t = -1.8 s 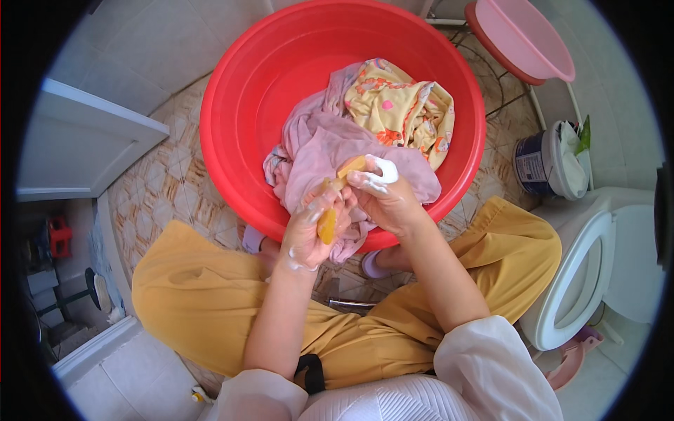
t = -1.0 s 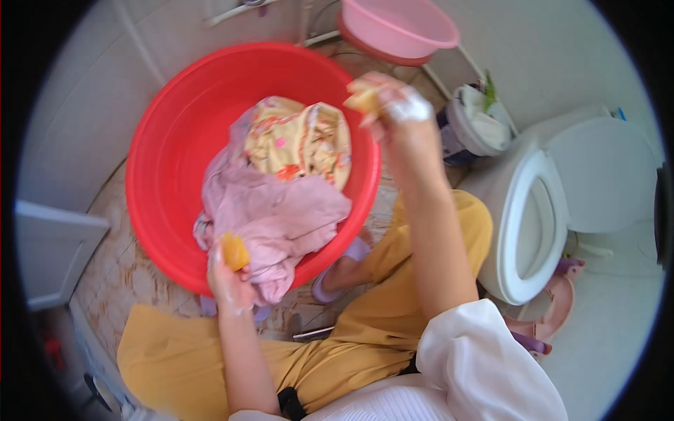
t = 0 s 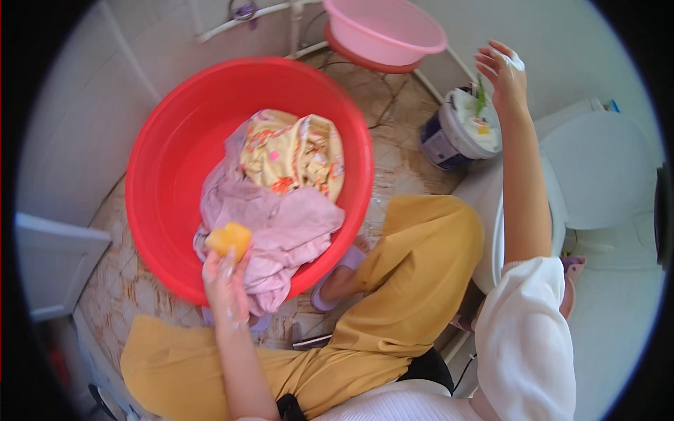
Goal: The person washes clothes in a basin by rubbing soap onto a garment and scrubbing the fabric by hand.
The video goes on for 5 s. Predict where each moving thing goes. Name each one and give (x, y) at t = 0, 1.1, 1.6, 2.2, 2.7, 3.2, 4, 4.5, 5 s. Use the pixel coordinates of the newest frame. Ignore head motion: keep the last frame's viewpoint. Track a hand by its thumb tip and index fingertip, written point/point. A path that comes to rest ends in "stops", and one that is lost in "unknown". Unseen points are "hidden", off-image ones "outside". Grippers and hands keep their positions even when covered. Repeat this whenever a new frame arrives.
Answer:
yellow soap bar: (229, 241) (264, 277) (285, 205) hidden hidden hidden (299, 201) hidden hidden
pink garment: (269, 221) (251, 228) (249, 235) (240, 219) (252, 227) (251, 222) (252, 239) (256, 226) (253, 220)
left hand: (230, 249)/(227, 233) (227, 261)/(234, 256) (230, 259)/(242, 244) (241, 259)/(254, 241) (239, 264)/(252, 247) (243, 262)/(254, 245) (220, 265)/(238, 248) (240, 264)/(256, 248) (254, 259)/(265, 247)
right hand: (489, 55)/(485, 46) (269, 279)/(264, 269) (272, 195)/(269, 188) (240, 248)/(237, 233) (241, 272)/(236, 261) (245, 271)/(240, 262) (296, 182)/(289, 184) (240, 275)/(234, 264) (261, 233)/(264, 229)

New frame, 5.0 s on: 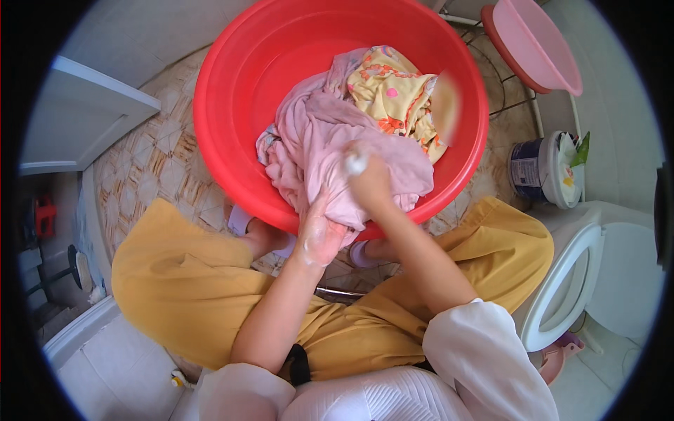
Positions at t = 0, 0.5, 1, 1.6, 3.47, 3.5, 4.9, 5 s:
yellow soap bar: hidden hidden (367, 147) (355, 157) (344, 152) (347, 153) (326, 160) (335, 156)
pink garment: (337, 145) (329, 141) (325, 142) (325, 150) (320, 155) (321, 156) (319, 144) (325, 144)
left hand: (327, 186)/(341, 178) (343, 207)/(336, 177) (333, 197)/(322, 172) (340, 184)/(338, 174) (329, 200)/(331, 181) (330, 201)/(333, 181) (309, 182)/(327, 169) (315, 181)/(334, 170)
right hand: (342, 162)/(343, 160) (330, 164)/(330, 159) (328, 174)/(324, 160) (352, 163)/(355, 153) (344, 165)/(335, 148) (353, 155)/(345, 137) (319, 169)/(318, 156) (325, 167)/(325, 160)

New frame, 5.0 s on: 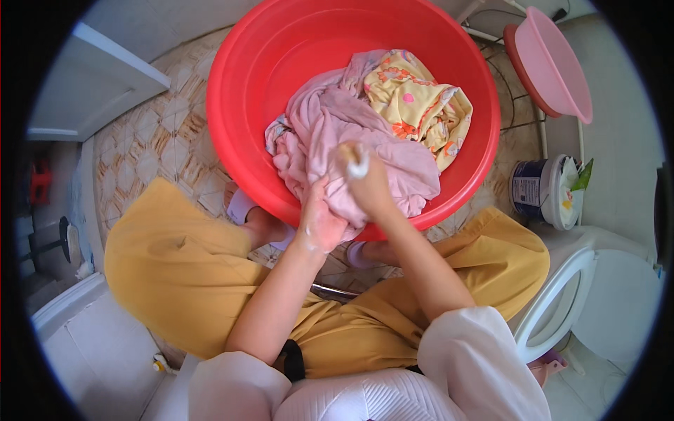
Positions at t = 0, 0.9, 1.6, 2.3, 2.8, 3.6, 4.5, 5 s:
yellow soap bar: (349, 154) hidden (435, 132) stops
left hand: (325, 176)/(344, 167) (325, 164)/(334, 158) (337, 174)/(354, 169) (392, 176)/(407, 185) (350, 169)/(364, 175) (326, 158)/(334, 153) (327, 179)/(349, 173) (333, 166)/(358, 161)
right hand: (337, 163)/(337, 156) (366, 144)/(366, 136) (326, 178)/(337, 179) (394, 140)/(398, 161) (318, 219)/(322, 213) (347, 205)/(355, 198) (308, 226)/(308, 219) (335, 165)/(345, 172)

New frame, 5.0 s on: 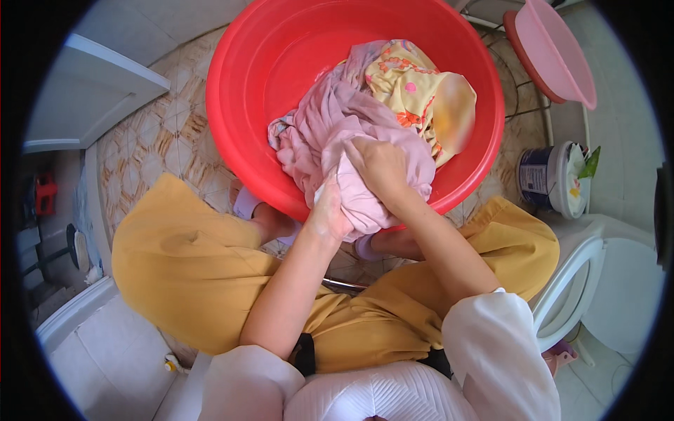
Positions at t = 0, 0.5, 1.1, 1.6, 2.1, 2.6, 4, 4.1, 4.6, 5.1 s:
left hand: (338, 159)/(363, 153) (336, 170)/(356, 165) (338, 161)/(366, 154) (318, 144)/(335, 133) (333, 166)/(357, 160) (318, 156)/(314, 138) (307, 192)/(325, 189) (331, 170)/(356, 161) (307, 147)/(329, 134) (340, 171)/(361, 169)
right hand: (341, 157)/(351, 164) (328, 179)/(342, 185) (351, 158)/(364, 163) (354, 173)/(355, 165) (330, 177)/(345, 184) (371, 159)/(379, 155) (314, 194)/(324, 194) (353, 150)/(362, 150) (376, 151)/(371, 130) (325, 194)/(334, 194)

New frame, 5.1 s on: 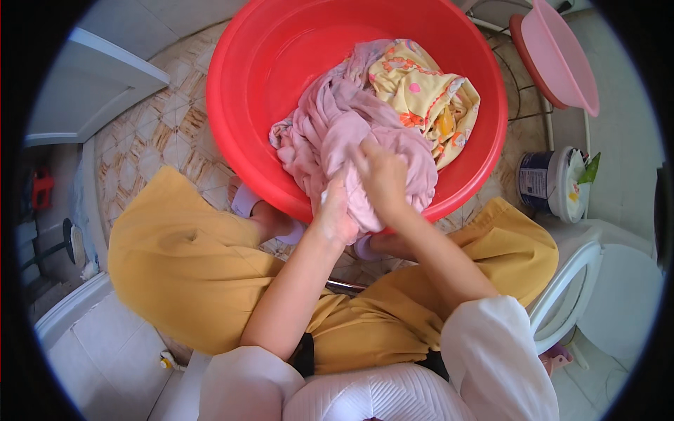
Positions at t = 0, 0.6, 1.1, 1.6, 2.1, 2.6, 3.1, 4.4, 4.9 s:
left hand: (341, 170)/(362, 168) (356, 162)/(369, 162) (336, 153)/(355, 152) (321, 179)/(339, 169) (348, 182)/(359, 185) (320, 203)/(341, 203) (337, 176)/(352, 165) (342, 161)/(349, 156) (331, 158)/(352, 165)
right hand: (325, 194)/(334, 193) (319, 196)/(329, 200) (362, 150)/(373, 154) (325, 205)/(334, 202) (324, 197)/(333, 200) (321, 204)/(325, 199) (355, 189)/(366, 189) (354, 173)/(358, 166) (314, 194)/(327, 195)

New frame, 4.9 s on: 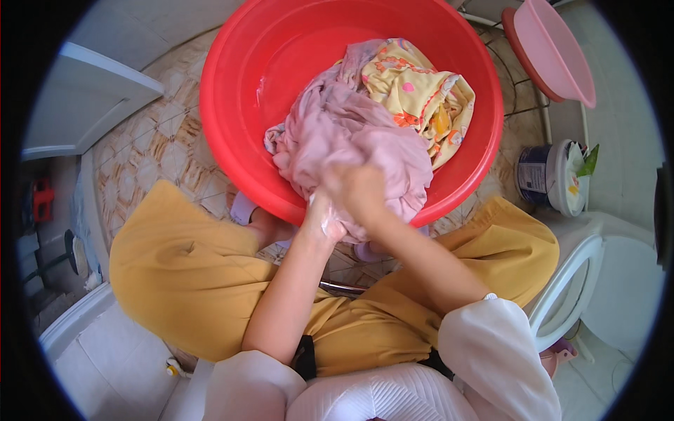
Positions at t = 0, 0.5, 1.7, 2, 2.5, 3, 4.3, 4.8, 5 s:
left hand: (326, 162)/(347, 169) (298, 199)/(319, 211) (316, 155)/(328, 146) (325, 172)/(325, 149) (287, 145)/(264, 143) (335, 152)/(337, 140) (339, 171)/(357, 160) (347, 172)/(367, 162) (335, 173)/(357, 162)
right hand: (310, 199)/(323, 199) (305, 200)/(313, 200) (353, 150)/(360, 170) (380, 152)/(381, 123) (417, 110)/(405, 107) (392, 116)/(391, 121) (350, 155)/(359, 161) (369, 139)/(375, 142) (337, 169)/(344, 168)

